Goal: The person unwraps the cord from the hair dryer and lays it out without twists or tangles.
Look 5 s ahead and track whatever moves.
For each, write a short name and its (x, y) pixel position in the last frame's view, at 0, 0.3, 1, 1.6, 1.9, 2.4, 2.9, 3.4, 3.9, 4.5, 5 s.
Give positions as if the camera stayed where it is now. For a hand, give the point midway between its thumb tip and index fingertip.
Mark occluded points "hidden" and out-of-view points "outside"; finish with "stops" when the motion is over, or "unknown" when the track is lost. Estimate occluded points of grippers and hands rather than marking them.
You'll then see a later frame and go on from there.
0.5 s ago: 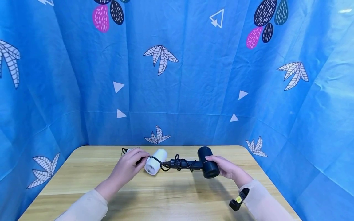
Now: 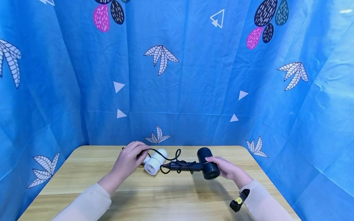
black power cord: (171, 160) (173, 157) (173, 151) (173, 154) (171, 156) (167, 166) (171, 174) (171, 177) (170, 180) (169, 183) (168, 183)
left hand: (146, 151) (146, 148) (147, 145) (147, 150) (145, 155) (144, 162) (142, 169) (142, 172) (141, 175) (139, 176) (138, 178)

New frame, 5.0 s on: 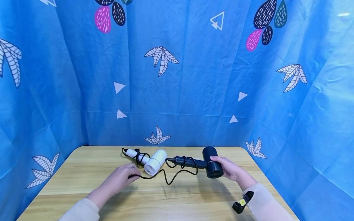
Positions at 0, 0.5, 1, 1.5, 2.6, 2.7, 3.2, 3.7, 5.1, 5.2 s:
left hand: (138, 178) (135, 180) (132, 183) (130, 187) (126, 198) (126, 198) (126, 199) (127, 197) (142, 184) (144, 183)

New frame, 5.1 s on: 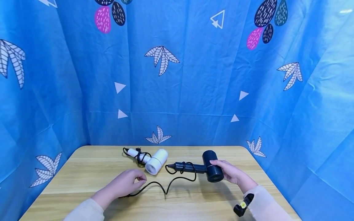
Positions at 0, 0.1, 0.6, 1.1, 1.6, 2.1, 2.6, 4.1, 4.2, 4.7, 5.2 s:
black power cord: (170, 184) (170, 184) (170, 184) (170, 184) (170, 184) (177, 177) (176, 178) (172, 175) (171, 174) (168, 166) (169, 162)
left hand: (143, 183) (145, 182) (156, 178) (162, 177) (168, 178) (172, 180) (173, 182) (165, 176) (165, 175) (162, 167) (162, 163)

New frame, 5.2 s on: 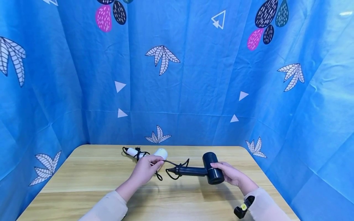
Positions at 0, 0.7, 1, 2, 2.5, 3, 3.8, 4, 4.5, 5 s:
black hair dryer: (207, 170) (208, 170) (209, 168) (211, 166) (212, 165) (213, 165) (214, 166) (213, 166) (214, 169) (215, 169)
black power cord: (168, 161) (169, 163) (167, 165) (167, 183) (168, 181) (165, 177) (160, 157) (158, 152) (155, 145) (156, 152)
left hand: (161, 163) (158, 163) (158, 166) (158, 183) (159, 181) (157, 177) (151, 159) (149, 153) (143, 148) (142, 155)
right hand: (210, 165) (212, 164) (213, 163) (214, 162) (216, 160) (216, 160) (217, 162) (217, 162) (217, 164) (218, 165)

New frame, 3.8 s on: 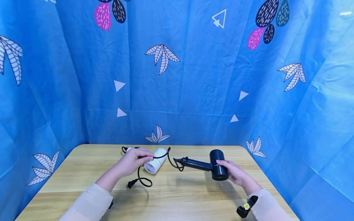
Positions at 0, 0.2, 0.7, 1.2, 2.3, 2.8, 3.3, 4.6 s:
black hair dryer: (213, 166) (213, 166) (214, 169) (215, 169) (222, 169) (226, 170) (233, 172) (249, 176)
black power cord: (160, 157) (158, 152) (155, 145) (156, 152) (152, 168) (150, 165) (146, 167) (142, 177)
left hand: (151, 159) (149, 153) (143, 148) (142, 155) (135, 173) (129, 173) (120, 172) (106, 179)
right hand: (217, 162) (217, 162) (217, 164) (218, 165) (225, 165) (229, 166) (236, 168) (252, 172)

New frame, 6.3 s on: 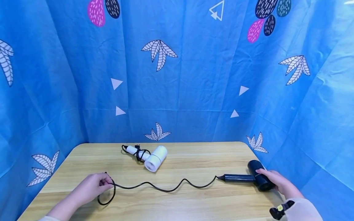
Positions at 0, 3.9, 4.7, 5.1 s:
black power cord: (147, 182) (164, 174) stops
left hand: (109, 187) (124, 165) (126, 171) (120, 172)

